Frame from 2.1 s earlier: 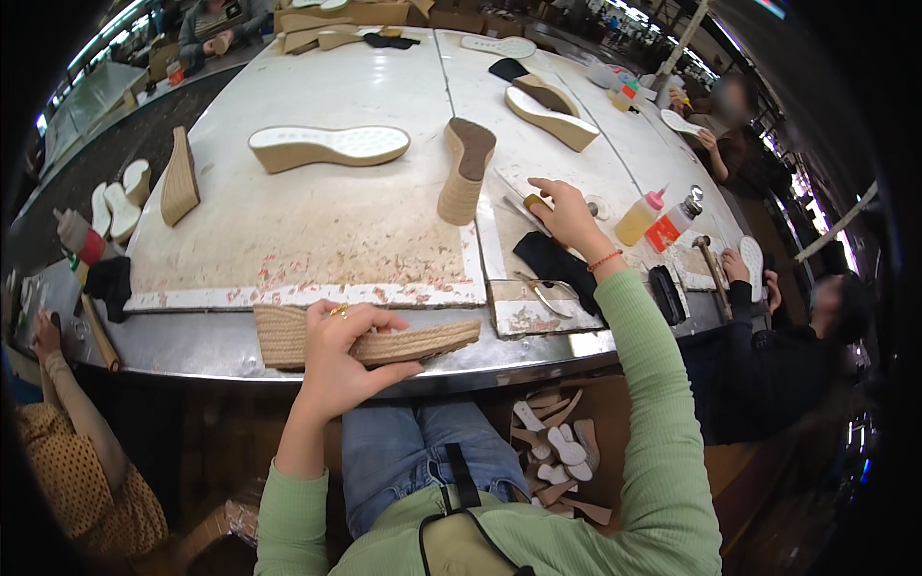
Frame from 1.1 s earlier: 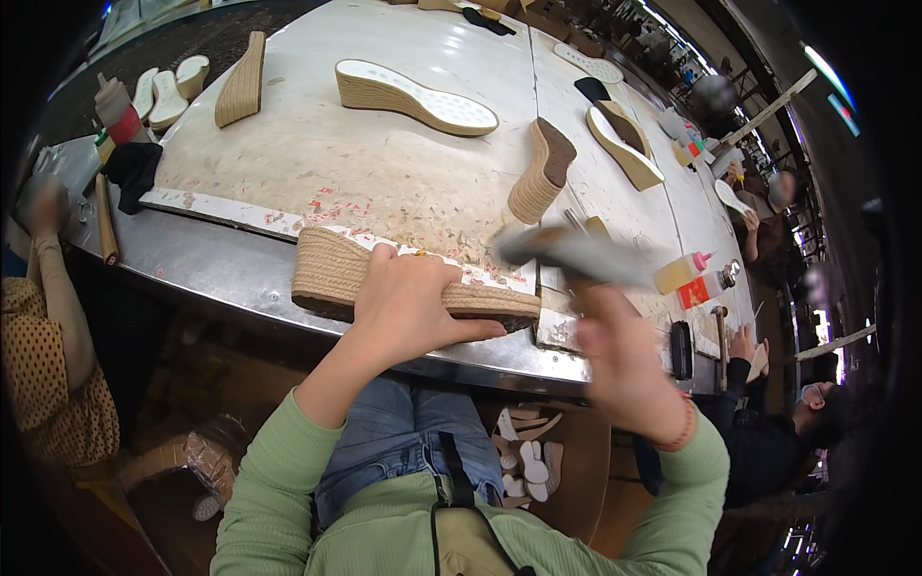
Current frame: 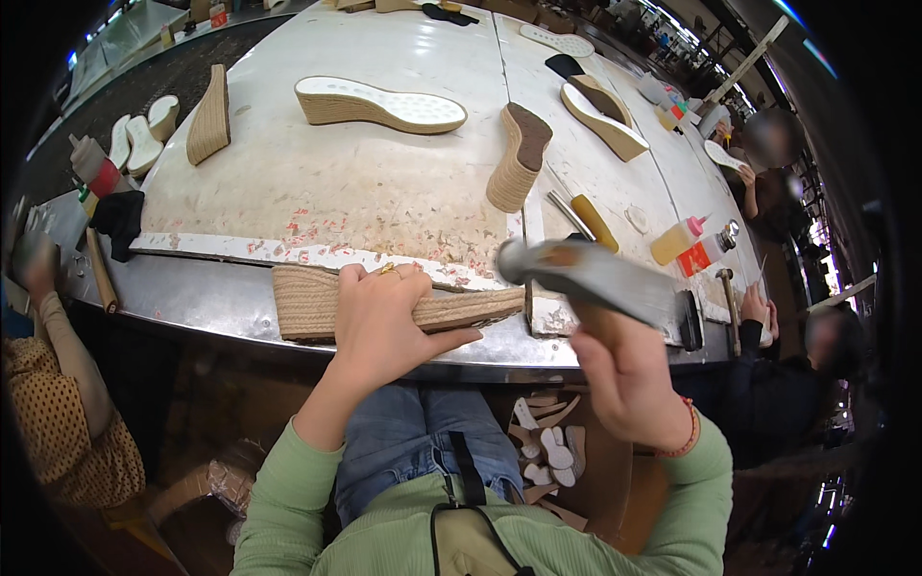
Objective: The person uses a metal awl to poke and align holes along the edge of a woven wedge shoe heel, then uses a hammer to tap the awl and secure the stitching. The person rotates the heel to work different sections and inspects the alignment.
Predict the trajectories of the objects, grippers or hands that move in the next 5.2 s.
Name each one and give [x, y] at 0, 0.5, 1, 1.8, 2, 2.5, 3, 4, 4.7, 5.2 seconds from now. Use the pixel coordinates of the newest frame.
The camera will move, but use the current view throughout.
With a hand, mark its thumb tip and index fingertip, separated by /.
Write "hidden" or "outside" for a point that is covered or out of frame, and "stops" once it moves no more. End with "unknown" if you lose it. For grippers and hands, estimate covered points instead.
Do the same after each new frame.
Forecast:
woven jute wedge sole: [396, 305] [395, 303] [398, 349] [484, 449] [469, 449] [444, 424] [443, 401] [484, 421] [458, 418] [493, 424]
wooden-handled hammer: [594, 305] [654, 251] [643, 276] stops
left hand: [471, 338]/[419, 314] [468, 324]/[434, 294] [461, 379]/[455, 346] [496, 485]/[479, 418] [476, 472]/[448, 413] [279, 407]/[279, 334] [273, 360]/[275, 320] [316, 379]/[319, 338] [397, 449]/[405, 303] [419, 451]/[388, 266]
right hand: [554, 347]/[560, 315] [645, 258]/[652, 265] [622, 277]/[627, 259] [489, 473]/[495, 434] [488, 477]/[511, 421] [554, 411]/[528, 375] [532, 411]/[518, 365] [539, 438]/[543, 369] [572, 434]/[565, 388] [557, 470]/[577, 442]

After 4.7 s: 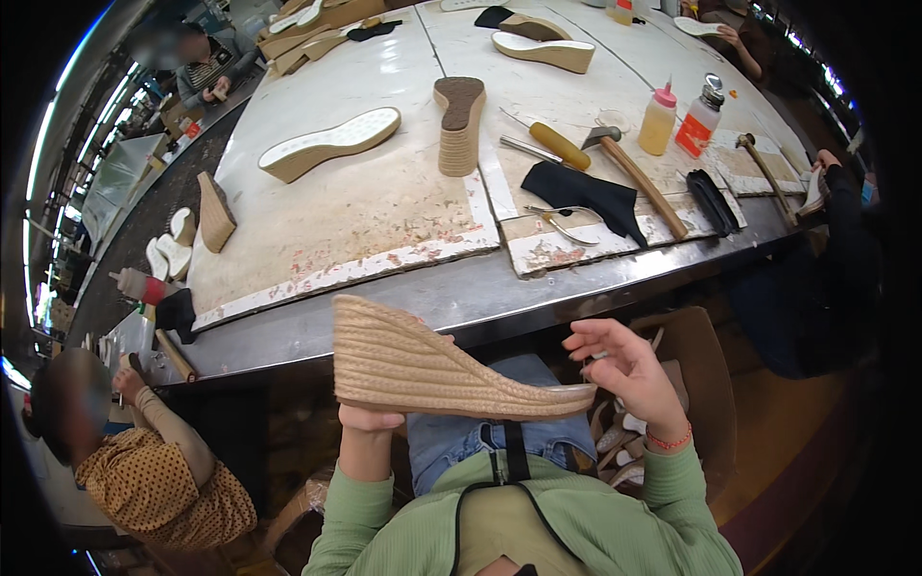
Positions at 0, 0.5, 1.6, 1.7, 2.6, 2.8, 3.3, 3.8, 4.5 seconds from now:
woven jute wedge sole: [447, 379] [471, 376] hidden hidden hidden hidden hidden hidden hidden
woven jute wedge sole: [545, 52] [545, 52] [545, 52] [545, 52] [542, 56] [537, 54] [539, 55] [450, 246] [397, 292]
left hand: [393, 417]/[369, 294] [394, 412]/[344, 270] [372, 306]/[365, 302] [374, 306]/[369, 302] [379, 302]/[374, 300] [380, 303]/[374, 302] [382, 298]/[380, 300] [373, 315]/[310, 277] [348, 283]/[284, 254]
right hand: [586, 370]/[575, 322] [579, 414]/[586, 377] [621, 316]/[607, 291] [599, 244]/[591, 226] [561, 71]/[603, 58] [546, 67]/[571, 42] [574, 42]/[577, 51] [552, 254]/[531, 234] [491, 328]/[499, 263]

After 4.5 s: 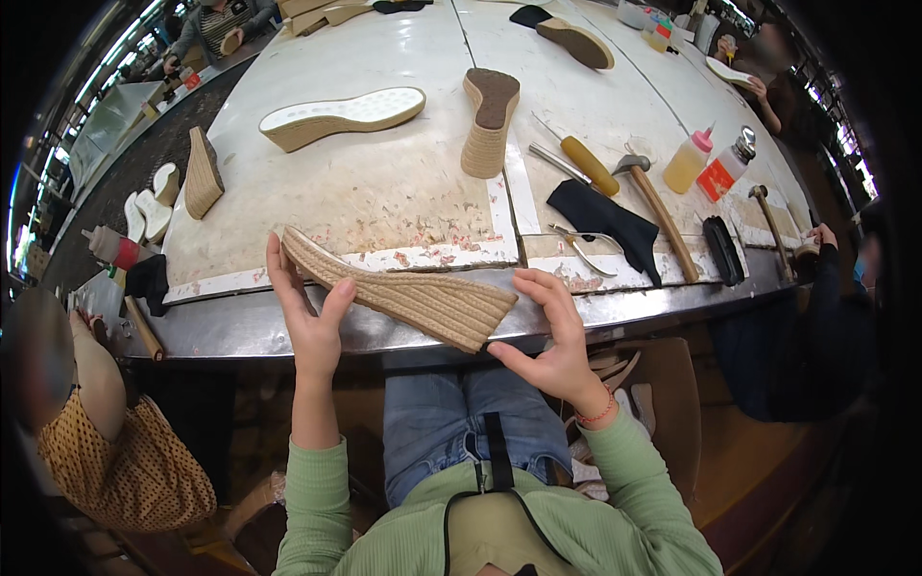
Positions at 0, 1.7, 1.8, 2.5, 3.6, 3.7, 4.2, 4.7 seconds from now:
woven jute wedge sole: [401, 295] [417, 285] [415, 286] [410, 279] stops
silver metal awl rod: [559, 164] [559, 164] [559, 164] [590, 109] [565, 309] [564, 314] [571, 307] [564, 318]
left hand: [347, 279]/[276, 234] [466, 294]/[431, 271] [466, 294]/[431, 270] [458, 300]/[433, 267] [456, 296]/[432, 269] [459, 295]/[431, 269] [457, 284]/[430, 266] [454, 291]/[431, 267]
right hand: [496, 347]/[516, 281] [601, 226]/[602, 211] [601, 210]/[599, 197] [578, 144]/[581, 133] [494, 300]/[521, 287] [495, 301]/[521, 289] [500, 299]/[529, 286] [491, 300]/[522, 290]

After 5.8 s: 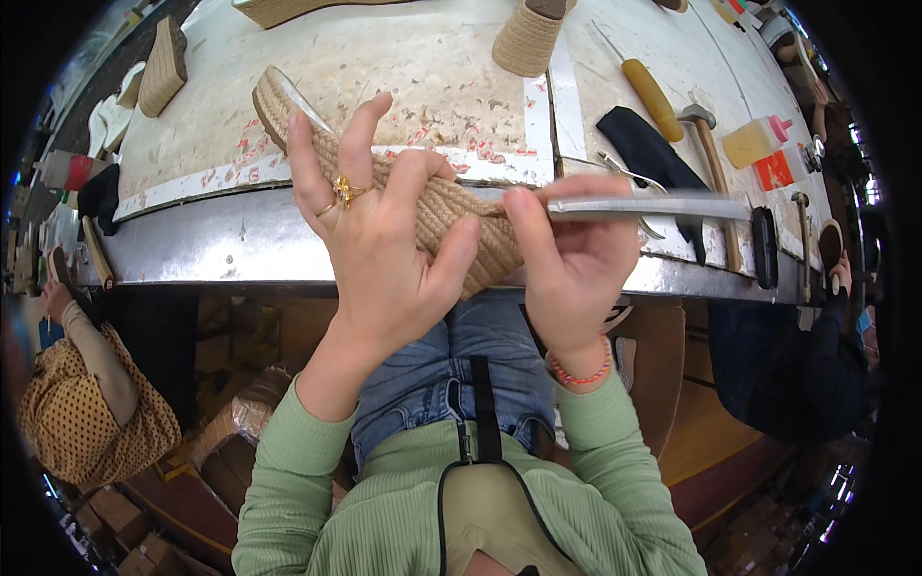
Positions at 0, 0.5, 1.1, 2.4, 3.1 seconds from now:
silver metal awl rod: [634, 207] [619, 206] [624, 259] [586, 124] [624, 274]
left hand: [463, 217]/[438, 184] [451, 213]/[435, 181] [455, 216]/[435, 184] [452, 213]/[437, 177] [467, 199]/[436, 178]
right hand: [507, 196]/[543, 182] [528, 196]/[555, 183] [510, 222]/[551, 212] [483, 176]/[500, 149] [535, 234]/[578, 226]

